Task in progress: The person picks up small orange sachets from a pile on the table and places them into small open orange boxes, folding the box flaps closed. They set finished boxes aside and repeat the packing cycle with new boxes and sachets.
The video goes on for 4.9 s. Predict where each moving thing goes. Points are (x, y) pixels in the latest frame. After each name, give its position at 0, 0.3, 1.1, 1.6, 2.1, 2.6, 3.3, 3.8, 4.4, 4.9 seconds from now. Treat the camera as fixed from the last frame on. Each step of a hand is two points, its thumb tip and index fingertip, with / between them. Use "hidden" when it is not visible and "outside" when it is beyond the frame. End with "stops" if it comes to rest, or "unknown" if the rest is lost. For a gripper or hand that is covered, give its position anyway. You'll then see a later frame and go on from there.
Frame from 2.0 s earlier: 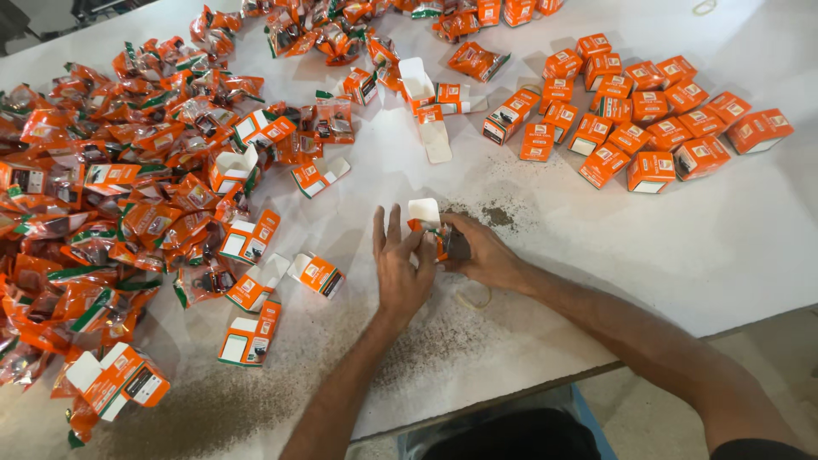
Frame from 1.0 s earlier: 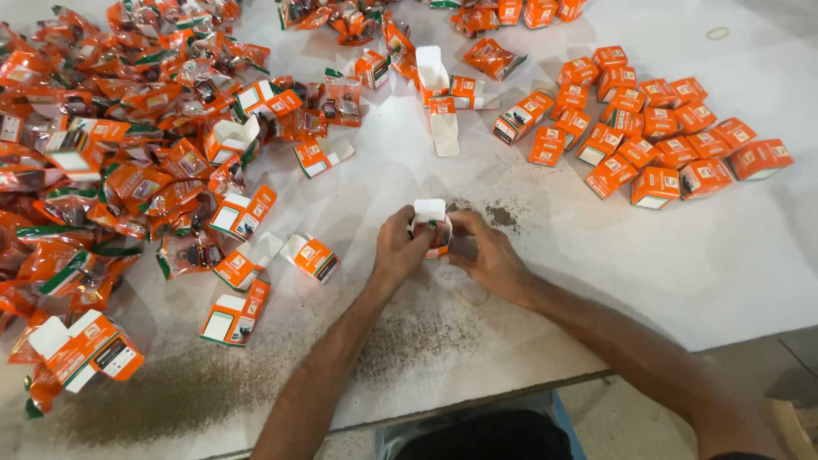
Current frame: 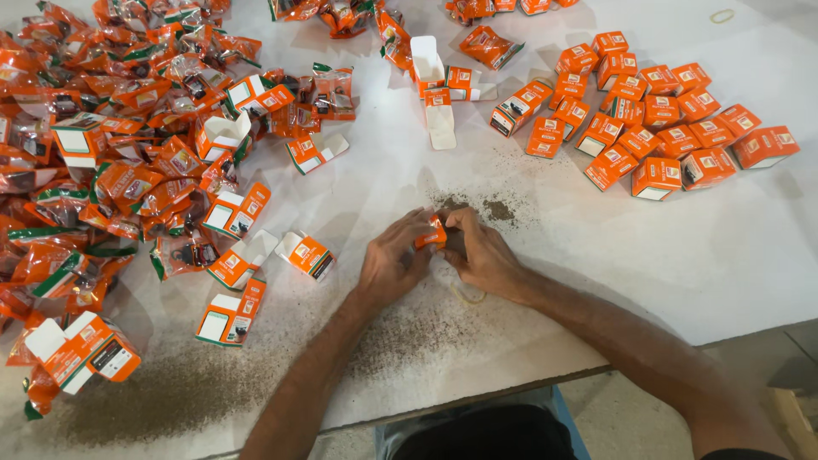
small orange box: (431, 234) (435, 236) (529, 156) stops
small orange box: (307, 256) (307, 256) (452, 210) (436, 223) (430, 215) (431, 223) (424, 224) (427, 228) (435, 234) (427, 236)
orange sachet: (332, 93) (332, 93) (332, 93) (394, 141) (439, 227) (440, 231) (420, 227) hidden hidden hidden
left hand: (427, 246)/(429, 227) (427, 260)/(429, 246) (387, 175)/(383, 122) (393, 144)/(383, 119) (429, 248)/(433, 213) (434, 222)/(431, 215) (426, 232)/(419, 227) (423, 225)/(424, 210) (432, 256)/(431, 240) (409, 257)/(419, 229)
right hand: (440, 252)/(452, 222) (443, 254)/(439, 230) (447, 234)/(454, 194) (440, 246)/(445, 207) (435, 252)/(436, 219) (435, 255)/(435, 208) (444, 251)/(431, 212) (445, 254)/(439, 230) (439, 254)/(449, 225) (436, 251)/(427, 227)

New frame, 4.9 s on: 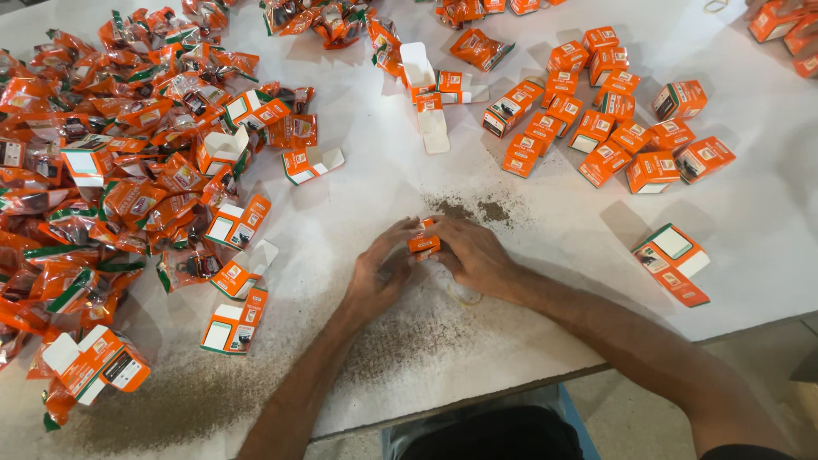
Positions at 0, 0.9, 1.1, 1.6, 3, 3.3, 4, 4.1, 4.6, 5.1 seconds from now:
small orange box: (424, 239) (434, 235) (439, 232) (496, 147) (517, 109) stops
small orange box: (671, 262) (671, 262) (671, 262) (671, 262) (428, 237) (424, 235) (422, 228) (421, 230) stops
orange sachet: (294, 132) (294, 132) (294, 132) (294, 132) (287, 117) (368, 147) (430, 242) (421, 240) (420, 237) hidden
left hand: (408, 260)/(417, 233) (418, 269)/(417, 260) (423, 267)/(421, 259) (410, 258)/(399, 227) (315, 119)/(288, 99) (370, 149)/(357, 138) (418, 257)/(423, 230) (423, 248)/(422, 230) (410, 228)/(405, 229) (416, 231)/(417, 233)
right hand: (435, 254)/(424, 230) (437, 259)/(427, 232) (432, 258)/(426, 232) (472, 166)/(476, 129) (431, 263)/(430, 225) (437, 260)/(430, 222) (432, 266)/(428, 233) (430, 271)/(434, 231) (427, 260)/(437, 214) (432, 264)/(424, 233)

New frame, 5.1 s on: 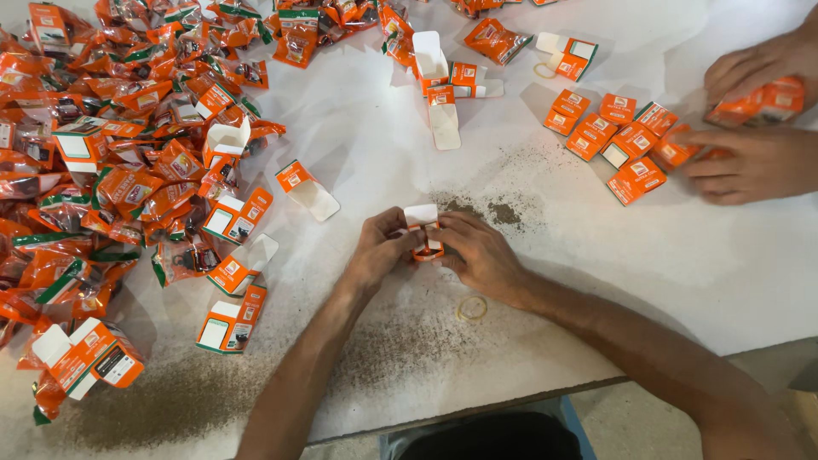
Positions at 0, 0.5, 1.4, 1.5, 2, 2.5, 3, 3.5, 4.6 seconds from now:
small orange box: (424, 235) (434, 241) (677, 146) (677, 146) (677, 146) (677, 146) hidden hidden hidden
small orange box: (302, 185) (302, 185) (368, 206) (403, 242) (437, 219) (441, 235) (443, 242) (433, 230) (430, 237)
orange sachet: (185, 257) (185, 257) (185, 257) (185, 257) (178, 229) (380, 237) (440, 245) (438, 237) (428, 237)
left hand: (421, 229)/(422, 230) (430, 254)/(428, 238) (375, 197)/(381, 195) (408, 223)/(414, 220) (207, 255)/(210, 218) (369, 256)/(368, 241) (441, 265)/(436, 236) (429, 228)/(411, 201) (427, 234)/(428, 231)
right hand: (437, 264)/(430, 232) (435, 261)/(443, 227) (433, 253)/(433, 198) (431, 263)/(432, 200) (467, 227)/(450, 195) (442, 268)/(437, 222) (444, 267)/(436, 219) (441, 267)/(437, 217) (449, 267)/(433, 231)

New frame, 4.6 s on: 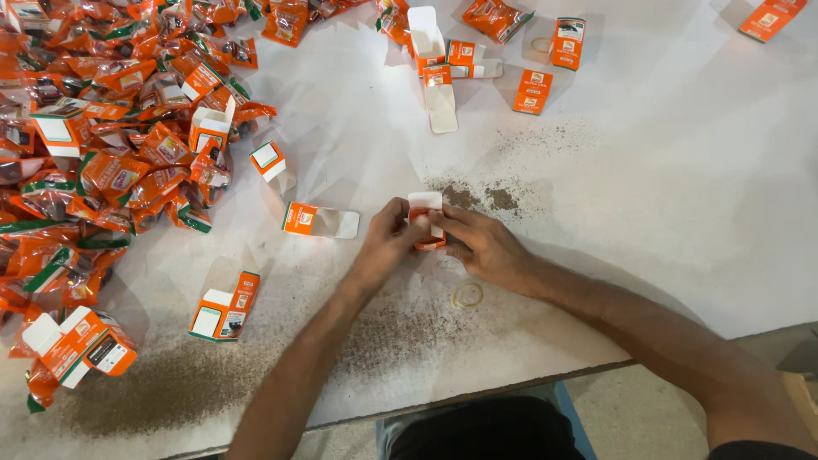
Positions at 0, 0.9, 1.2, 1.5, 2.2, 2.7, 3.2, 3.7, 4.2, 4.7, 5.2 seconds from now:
small orange box: (426, 222) (434, 231) (435, 236) (451, 196) (528, 121) stops
small orange box: (313, 220) (313, 220) (313, 220) (313, 220) (417, 226) (419, 227) (422, 227) (421, 218) (421, 223) (419, 224) (428, 234)
orange sachet: (210, 170) (210, 170) (210, 170) (210, 170) (184, 199) (316, 196) (426, 234) (421, 218) (423, 227) (419, 228) hidden
left hand: (423, 219)/(423, 216) (435, 241)/(431, 229) (438, 259)/(434, 242) (368, 248)/(388, 209) (223, 175)/(173, 142) (314, 211)/(308, 180) (435, 255)/(424, 218) (414, 213)/(412, 199) (423, 218)/(419, 214) (407, 219)/(418, 217) (435, 259)/(431, 223)
right hand: (444, 253)/(429, 216) (441, 251)/(444, 213) (442, 251)/(438, 232) (459, 217)/(453, 190) (420, 256)/(423, 205) (429, 252)/(429, 209) (433, 257)/(424, 213) (428, 256)/(426, 209) (437, 256)/(441, 194) (437, 254)/(418, 220) (438, 248)/(448, 219)

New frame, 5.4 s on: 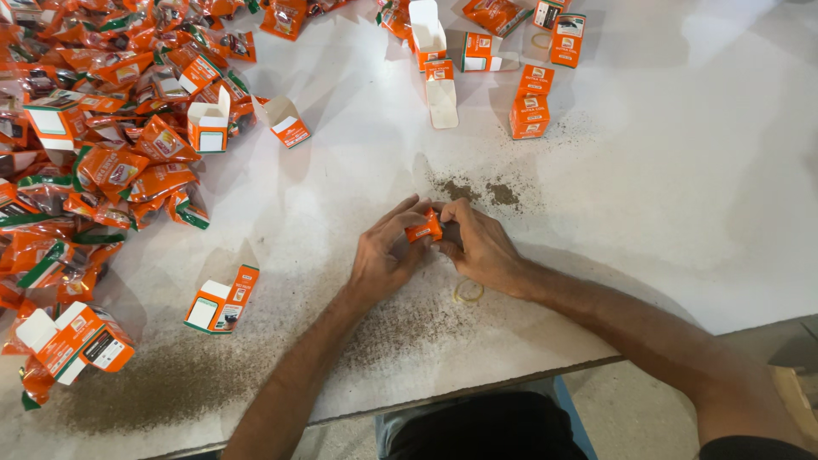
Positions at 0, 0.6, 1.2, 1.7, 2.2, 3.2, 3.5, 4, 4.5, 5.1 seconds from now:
small orange box: (426, 229) (441, 202) (523, 98) stops
small orange box: (441, 87) (441, 87) (485, 160) (443, 190) (442, 195) (427, 202) (429, 204) (437, 212) (440, 213) (538, 134)
orange sachet: (395, 18) (395, 18) (395, 18) (392, 11) (389, 147) (430, 206) (427, 208) hidden hidden hidden
left hand: (428, 245)/(426, 222) (416, 234)/(424, 209) (463, 153)/(470, 138) (407, 53)/(424, 5) (386, 159)/(382, 142) (422, 197)/(422, 196) (403, 212)/(417, 203) (425, 208)/(437, 193) (438, 237)/(436, 220) (378, 207)/(365, 184)
right hand: (436, 245)/(448, 217) (436, 221)/(427, 190) (474, 180)/(503, 123) (439, 215)/(445, 169) (444, 227)/(444, 189) (437, 234)/(442, 187) (442, 233)/(433, 201) (441, 233)/(451, 206) (443, 232)/(443, 211) (434, 230)/(445, 170)

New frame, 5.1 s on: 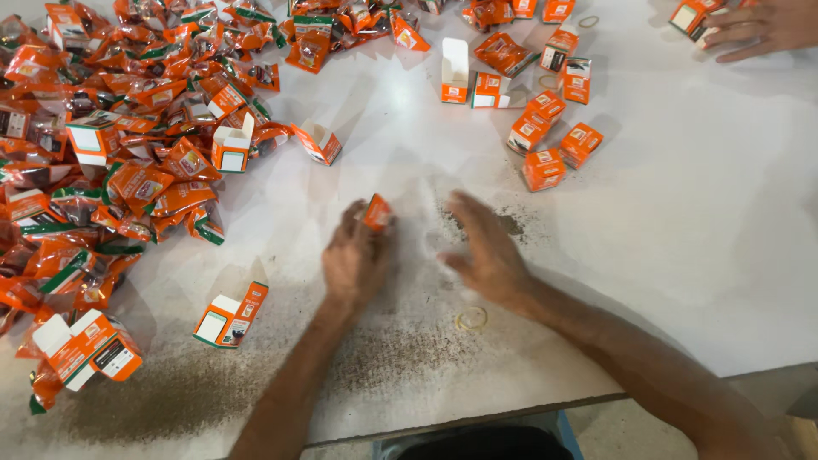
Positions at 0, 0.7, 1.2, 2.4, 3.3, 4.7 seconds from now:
small orange box: (376, 215) (434, 230) (427, 240) (420, 243) (429, 255) (535, 167)
orange sachet: (272, 134) (303, 156) (340, 208) (421, 246) hidden hidden
small orange box: hidden hidden (420, 188) (420, 188) (420, 188) (470, 205)
left hand: (387, 232)/(376, 209) (306, 181)/(302, 155) (348, 223)/(338, 210) (420, 236)/(419, 234) (419, 273)/(428, 248) (500, 42)/(517, 21)
right hand: (441, 257)/(453, 200) (438, 259)/(441, 216) (435, 271)/(433, 231) (438, 274)/(436, 231) (438, 270)/(453, 242) (461, 231)/(481, 179)

